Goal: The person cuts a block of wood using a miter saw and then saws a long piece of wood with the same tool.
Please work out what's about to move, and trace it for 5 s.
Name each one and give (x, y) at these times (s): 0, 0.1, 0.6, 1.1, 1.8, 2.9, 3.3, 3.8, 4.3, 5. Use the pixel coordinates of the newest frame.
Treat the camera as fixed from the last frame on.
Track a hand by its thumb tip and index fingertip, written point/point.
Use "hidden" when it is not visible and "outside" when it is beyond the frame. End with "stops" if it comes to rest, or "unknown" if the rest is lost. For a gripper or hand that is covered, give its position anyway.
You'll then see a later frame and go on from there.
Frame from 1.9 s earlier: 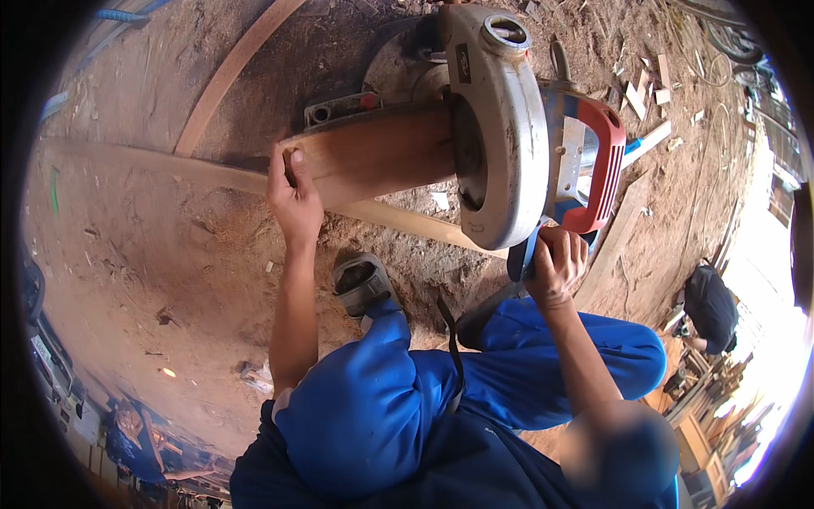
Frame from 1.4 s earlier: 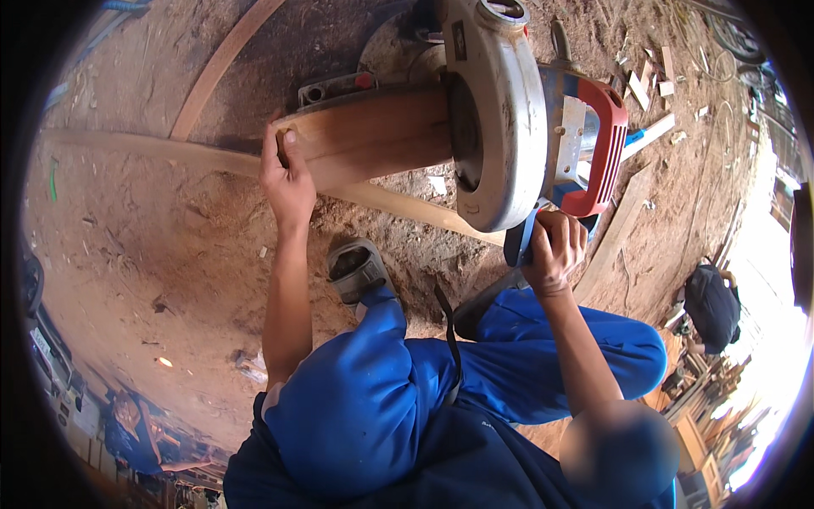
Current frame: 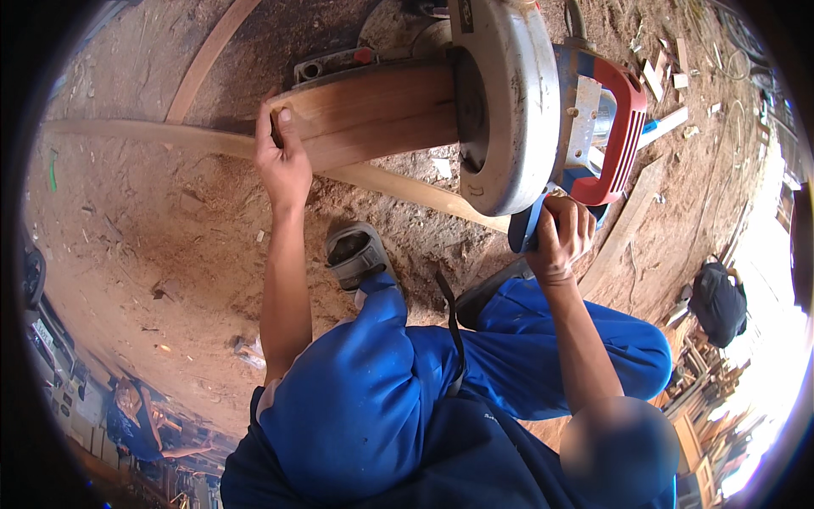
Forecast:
miter saw head with blue and red handles: (552, 112) (553, 111) (556, 111) (559, 107) (560, 108) (562, 111) (564, 113) (565, 116) (570, 114) (612, 104)
brown wooden board: (374, 115) (375, 114) (376, 110) (377, 107) (379, 108) (380, 108) (380, 106) (377, 105) (382, 103) (386, 126)
right hand: (539, 211)/(537, 197) (540, 212)/(538, 197) (541, 210)/(540, 196) (541, 210)/(541, 196) (541, 211)/(540, 196) (542, 212)/(540, 198) (543, 212)/(540, 197) (543, 215)/(541, 197) (556, 226)/(559, 203) (640, 238)/(652, 192)

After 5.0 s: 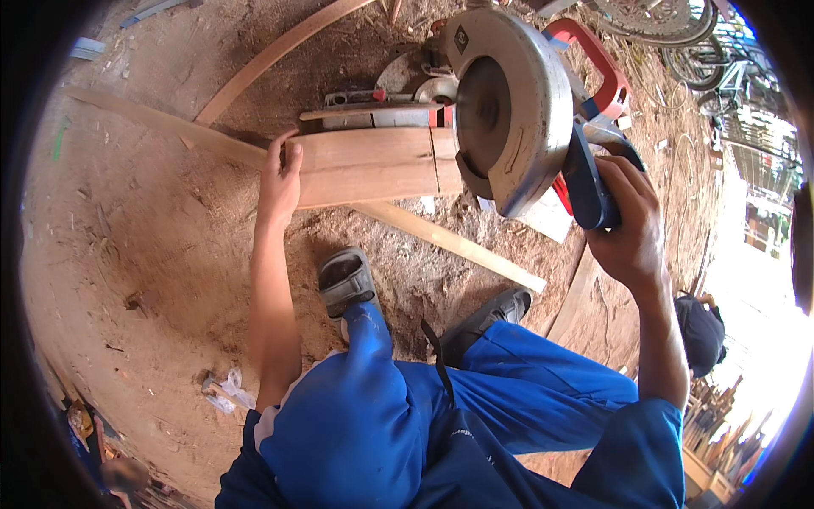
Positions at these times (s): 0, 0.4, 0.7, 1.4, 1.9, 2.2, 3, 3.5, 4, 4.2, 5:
miter saw head with blue and red handles: (552, 112) (559, 135) (559, 135) (559, 135) (559, 135) (559, 135) (559, 135) (559, 135) (556, 113) (552, 114) (547, 136)
brown wooden board: (379, 165) (359, 182) (352, 203) (364, 240) (375, 251) (320, 278) (371, 268) stops
brown wooden board with saw marks: hidden (364, 213) (359, 233) (374, 238) (389, 244) (401, 253) (386, 211) (378, 167) (384, 154) (384, 153) (380, 160)
left hand: (298, 144)/(296, 131) (283, 169)/(284, 163) (277, 185)/(283, 176) (296, 211)/(299, 198) (298, 254)/(295, 241) (295, 251)/(304, 211) (320, 217)/(315, 208) (316, 167)/(315, 164) (328, 149)/(313, 153) (331, 149)/(318, 153) (328, 150)/(295, 155)
right hand: (593, 206)/(591, 162) (584, 260)/(610, 235) (484, 248)/(493, 221) (446, 268)/(435, 261) (459, 264)/(455, 250) (468, 254)/(469, 249) (492, 193)/(479, 175) (618, 246)/(661, 187) (596, 204)/(609, 180) (591, 209)/(602, 190) (558, 238)/(571, 212)

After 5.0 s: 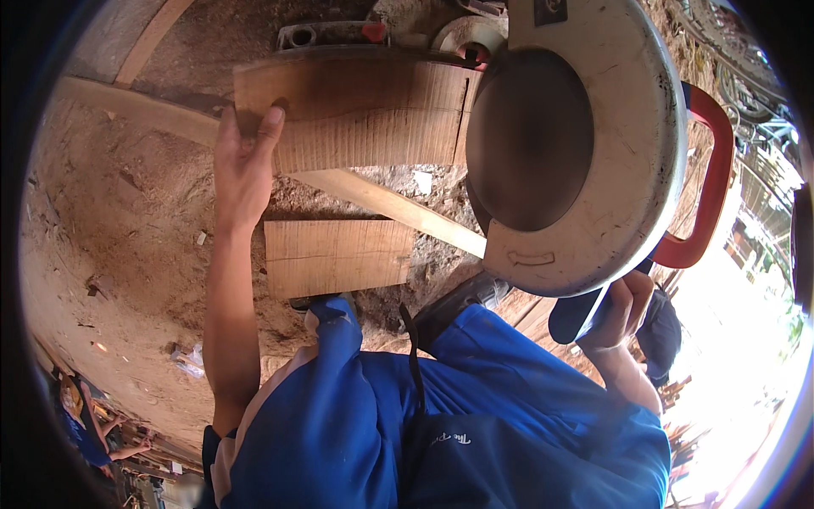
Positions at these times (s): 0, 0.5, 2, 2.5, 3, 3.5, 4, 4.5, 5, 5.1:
miter saw head with blue and red handles: (617, 159) (611, 159) (614, 151) (593, 167) (490, 98) (537, 120) (541, 126) (530, 126) (522, 121) (517, 113)
brown wooden board with saw marks: (359, 115) (358, 113) (358, 113) (356, 107) (298, 92) (347, 102) (349, 107) (348, 106) stops
left hand: (278, 107)/(239, 104) (276, 105)/(261, 90) (281, 101)/(264, 91) (274, 104)/(235, 98) (251, 102)/(229, 91) (279, 106)/(270, 93) (279, 107)/(273, 97) (280, 107)/(271, 93) (276, 108)/(258, 92) (281, 103)/(272, 87)
right hand: (577, 278)/(608, 268) (562, 276)/(595, 265) (552, 274)/(588, 260) (553, 274)/(571, 256) (536, 253)/(546, 229) (539, 254)/(559, 242) (533, 255)/(560, 239) (529, 255)/(552, 238) (530, 251)/(548, 237) (530, 245)/(541, 231)

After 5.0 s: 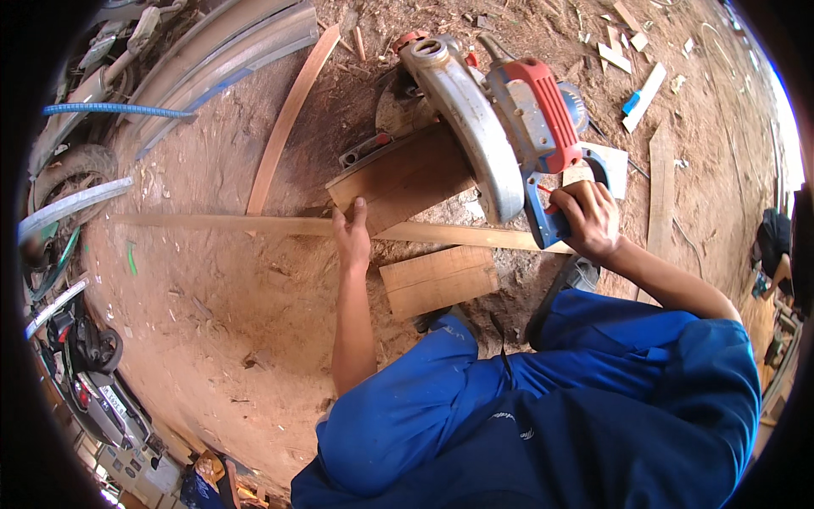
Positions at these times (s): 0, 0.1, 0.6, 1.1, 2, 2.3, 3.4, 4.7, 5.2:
miter saw head with blue and red handles: (511, 130) (507, 127) (503, 86) (381, 72) stops
brown wooden board: (439, 281) (439, 281) (439, 281) (439, 281) (439, 281) (439, 281) (439, 281) (483, 277) (579, 245)
brown wooden board with saw marks: (402, 181) (402, 177) (389, 211) (385, 269) (410, 281) (437, 279) (443, 292) (495, 283) (608, 253)
pale wooden board with dark streak: (600, 169) (600, 169) (600, 169) (600, 169) (600, 169) (600, 169) (600, 169) (586, 168) (619, 177)
left hand: (359, 198)/(346, 194) (361, 194)/(353, 188) (344, 227)/(335, 218) (347, 283)/(347, 277) (358, 290)/(353, 276) (376, 285)/(372, 272) (390, 312)/(389, 302) (478, 324)/(469, 310) (592, 283)/(583, 262)
right hand: (559, 214)/(554, 194) (559, 211)/(550, 194) (605, 167)/(612, 123) (551, 184)/(564, 164) (533, 230)/(537, 211) (497, 264)/(499, 264) (510, 285)/(504, 273) (587, 198)/(595, 144) (611, 208)/(631, 161)

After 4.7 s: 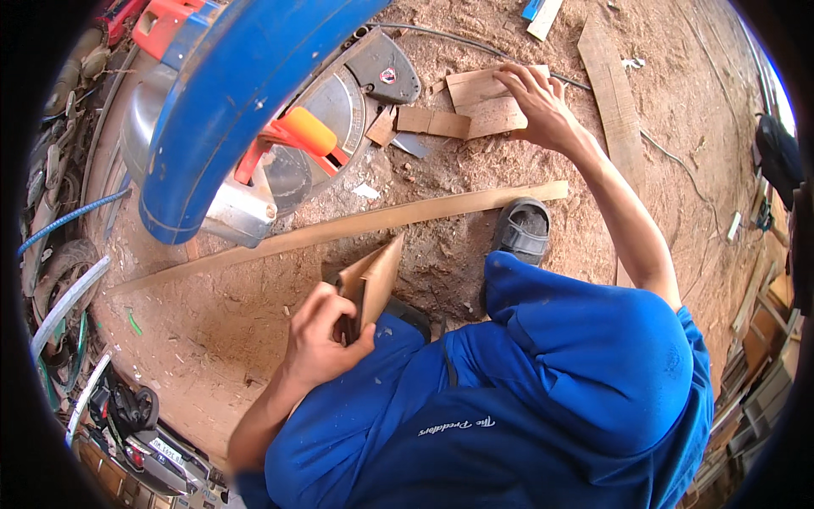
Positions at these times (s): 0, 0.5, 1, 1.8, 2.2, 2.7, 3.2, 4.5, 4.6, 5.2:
brown wooden board: (355, 277) (458, 215) (530, 137) (540, 152) (545, 160) (533, 158) (531, 169) hidden hidden (538, 147)
brown wooden board with saw marks: (379, 277) (495, 219) (555, 153) (568, 150) (579, 163) hidden hidden hidden hidden (588, 139)
pale wooden board with dark streak: (496, 101) (538, 99) (615, 129) (609, 147) (626, 154) (603, 163) (607, 156) (570, 100) (572, 99) (579, 76)
left hand: (369, 326)/(349, 316) (476, 267)/(447, 244) (561, 174)/(551, 159) (572, 207)/(595, 117) (569, 207)/(568, 91) (558, 190)/(555, 80) (563, 250)/(597, 94) (543, 166)/(500, 45) (546, 164)/(498, 42) (547, 141)/(483, 27)
right hand: (513, 135)/(499, 70) (537, 141)/(554, 75) (596, 224)/(620, 99) (596, 220)/(620, 114) (612, 222)/(637, 125) (605, 235)/(596, 147) (605, 238)/(595, 147) (569, 134)/(577, 119) (572, 134)/(580, 120) (599, 129)/(608, 139)

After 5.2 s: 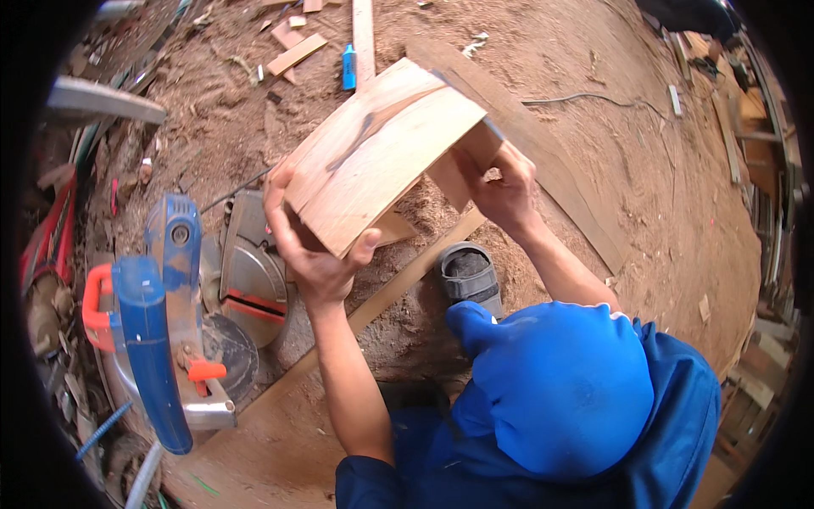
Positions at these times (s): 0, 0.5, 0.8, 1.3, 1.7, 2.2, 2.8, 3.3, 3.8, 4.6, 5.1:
brown wooden board: (392, 229) (392, 229) (392, 229) (392, 229) (392, 229) (392, 229) (392, 229) (392, 229) (326, 256) (348, 212) (372, 169)
brown wooden board with saw marks: (455, 172) hidden hidden hidden hidden (494, 122) (483, 122) (510, 134) (509, 132) (515, 122) (474, 160)
pale wooden board with dark streak: (379, 150) (388, 165) (400, 174) (424, 182) (458, 177) (465, 179) (458, 179) (448, 188) (440, 194) (440, 184) (451, 133)
left hand: (386, 235)/(287, 166) (377, 263)/(286, 173) (385, 277)/(297, 181) (404, 299)/(316, 174) outside/(253, 317) outside (134, 456)/outside (339, 274)/(304, 266) (326, 292)/(288, 290) (397, 246)/(352, 221) (405, 194)/(365, 163)
right hand: (460, 153)/(475, 156) (454, 166)/(469, 169) (447, 181)/(469, 144) (472, 203)/(487, 131) (495, 214)/(501, 145) (490, 221)/(497, 155) (492, 227)/(494, 154) (496, 234)/(505, 153) (482, 224)/(506, 156) (497, 188)/(520, 149) (514, 154)/(524, 139)

